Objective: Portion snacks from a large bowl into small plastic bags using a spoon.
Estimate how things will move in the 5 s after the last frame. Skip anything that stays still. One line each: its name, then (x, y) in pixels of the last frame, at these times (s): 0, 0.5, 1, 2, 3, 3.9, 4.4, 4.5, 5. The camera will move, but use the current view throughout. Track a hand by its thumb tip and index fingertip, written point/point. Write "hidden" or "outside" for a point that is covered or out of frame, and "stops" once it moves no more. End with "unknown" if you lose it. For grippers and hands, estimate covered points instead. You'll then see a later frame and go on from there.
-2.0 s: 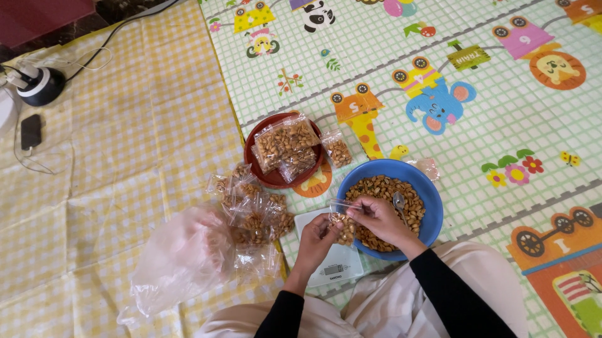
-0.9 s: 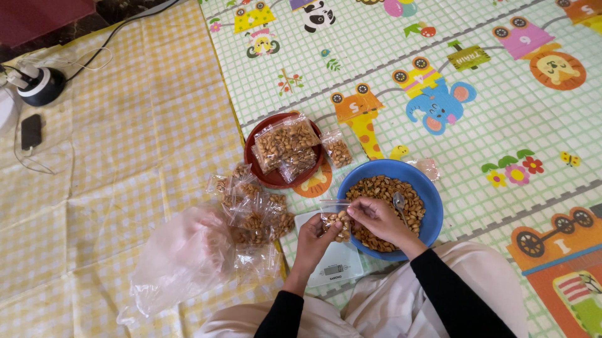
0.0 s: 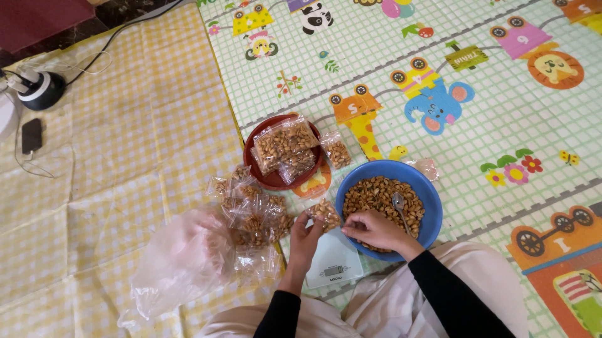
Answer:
small clear zip bag of snacks: (324, 215) (315, 200) (324, 188) stops
left hand: (323, 216)/(321, 207) (315, 204)/(308, 199) (326, 189)/(318, 188) (266, 221)/(261, 214) (306, 231)/(307, 230) (319, 240)/(308, 216) (302, 227)/(293, 210) stops
right hand: (344, 228)/(348, 237) (347, 242)/(357, 245) (345, 242)/(356, 245) (348, 243)/(356, 244) (332, 247)/(327, 235) (342, 222)/(338, 222) (348, 214)/(343, 215) (349, 211)/(345, 213) (386, 175)/(380, 188)

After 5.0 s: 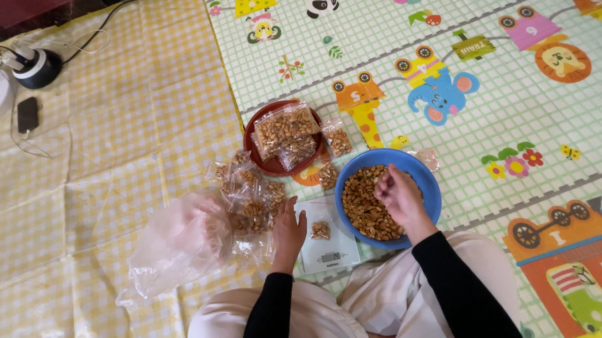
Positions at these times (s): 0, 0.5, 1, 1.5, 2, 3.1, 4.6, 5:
small clear zip bag of snacks: (321, 226) (321, 226) (321, 226) (321, 226) (321, 226) (310, 217) (329, 220) (331, 221)
left hand: (303, 215)/(296, 199) (308, 222)/(301, 210) (312, 225)/(305, 218) (311, 226)/(305, 219) (311, 227)/(305, 219) (309, 229)/(301, 222) (331, 219)/(332, 229) (338, 225)/(335, 227)
right hand: (391, 166)/(385, 179) (465, 160)/(445, 163) (432, 159)/(425, 158) (430, 159)/(421, 158) (429, 159)/(420, 157) (390, 170)/(382, 170) (340, 215)/(340, 217) (341, 215)/(336, 219)

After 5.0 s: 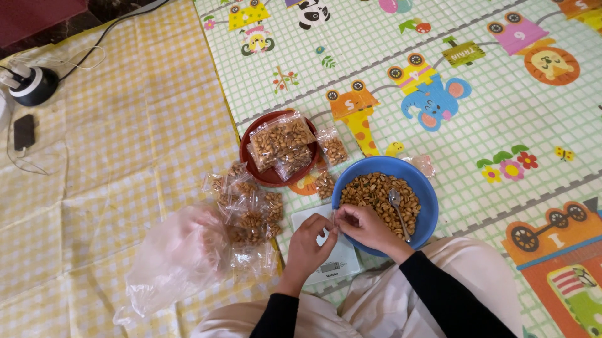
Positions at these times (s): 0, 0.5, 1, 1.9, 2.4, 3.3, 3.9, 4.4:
metal spoon: (398, 209) (398, 209) (398, 209) (401, 217) (397, 205) (387, 202) (392, 179) (391, 195)
left hand: (335, 231)/(332, 233) (333, 229)/(329, 221) (351, 238)/(334, 209) (340, 229)/(328, 204) (337, 227)/(323, 203) stops
right hand: (338, 220)/(334, 224) (342, 223)/(341, 226) (343, 218)/(346, 211) (391, 202)/(394, 201) (399, 228)/(392, 203) (395, 210)/(401, 214) (402, 175)/(399, 174) (391, 182)/(395, 193)

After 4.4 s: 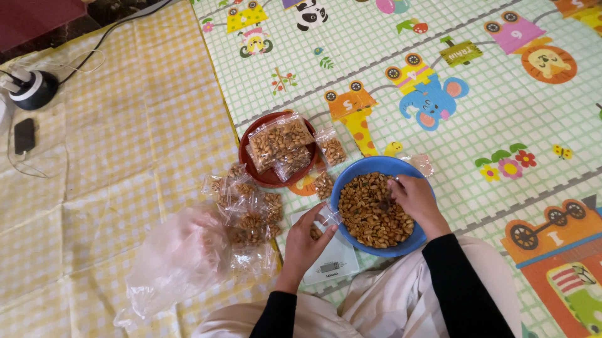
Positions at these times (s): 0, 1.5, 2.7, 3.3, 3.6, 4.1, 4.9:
metal spoon: (389, 194) (375, 197) (368, 198) (363, 198) (362, 200) (364, 196) (344, 200)
right hand: (390, 181)/(393, 191) (381, 178)/(378, 192) (378, 181)/(371, 192) (370, 187)/(363, 194) (372, 185)/(364, 195) (380, 175)/(371, 187) (365, 193)/(352, 196)

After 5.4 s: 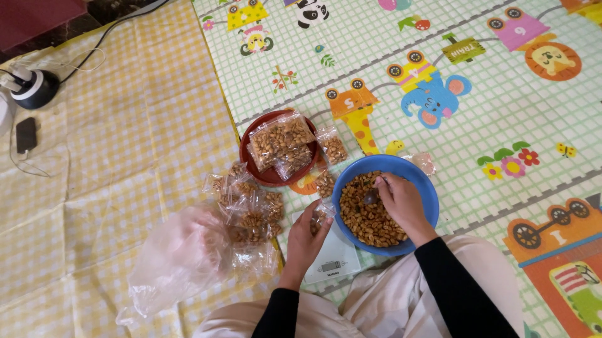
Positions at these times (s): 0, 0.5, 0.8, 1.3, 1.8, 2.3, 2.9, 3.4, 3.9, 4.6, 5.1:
metal spoon: (375, 192) (374, 192) (374, 192) (379, 193) (377, 196) (371, 200) (368, 204) (367, 205) (366, 207) (364, 207) (362, 203)
left hand: (332, 220)/(320, 202) (330, 219)/(319, 201) (331, 220)/(319, 203) (331, 220)/(319, 202) (332, 221)/(320, 203) (331, 220)/(319, 202) (332, 220)/(322, 203) (333, 221)/(324, 203) (335, 221)/(328, 203) (336, 222)/(328, 204) (336, 224)/(333, 208)
right hand: (381, 176)/(375, 186) (387, 174)/(379, 185) (384, 176)/(378, 185) (389, 173)/(383, 184) (383, 175)/(381, 188) (376, 182)/(373, 194) (377, 182)/(372, 195) stops

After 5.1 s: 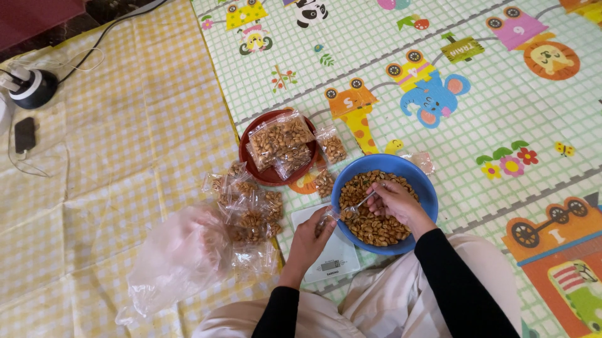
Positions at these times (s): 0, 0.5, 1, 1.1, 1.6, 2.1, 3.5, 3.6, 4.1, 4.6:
small clear zip bag of snacks: (325, 222) (325, 221) (327, 219) (327, 219) (329, 218) (327, 216) (312, 222) (317, 225) (324, 236) (324, 236)
metal spoon: (362, 202) (365, 192) (349, 202) (349, 202) (350, 200) (350, 199) (377, 190) (376, 192) (375, 191) (407, 177)
left hand: (336, 223)/(333, 208) (334, 223)/(329, 210) (337, 225)/(327, 207) (338, 225)/(327, 206) (337, 226)/(329, 204) (334, 224)/(329, 205) (322, 221)/(317, 215) (324, 226)/(319, 220) (314, 225)/(307, 217) (306, 219)/(302, 208)
right hand: (374, 184)/(367, 195) (381, 173)/(372, 184) (363, 187)/(354, 196) (363, 188)/(352, 197) (364, 187)/(353, 194) (366, 186)/(353, 193) (384, 180)/(381, 185) (381, 180)/(379, 185) (380, 179)/(379, 184) (443, 159)/(427, 170)

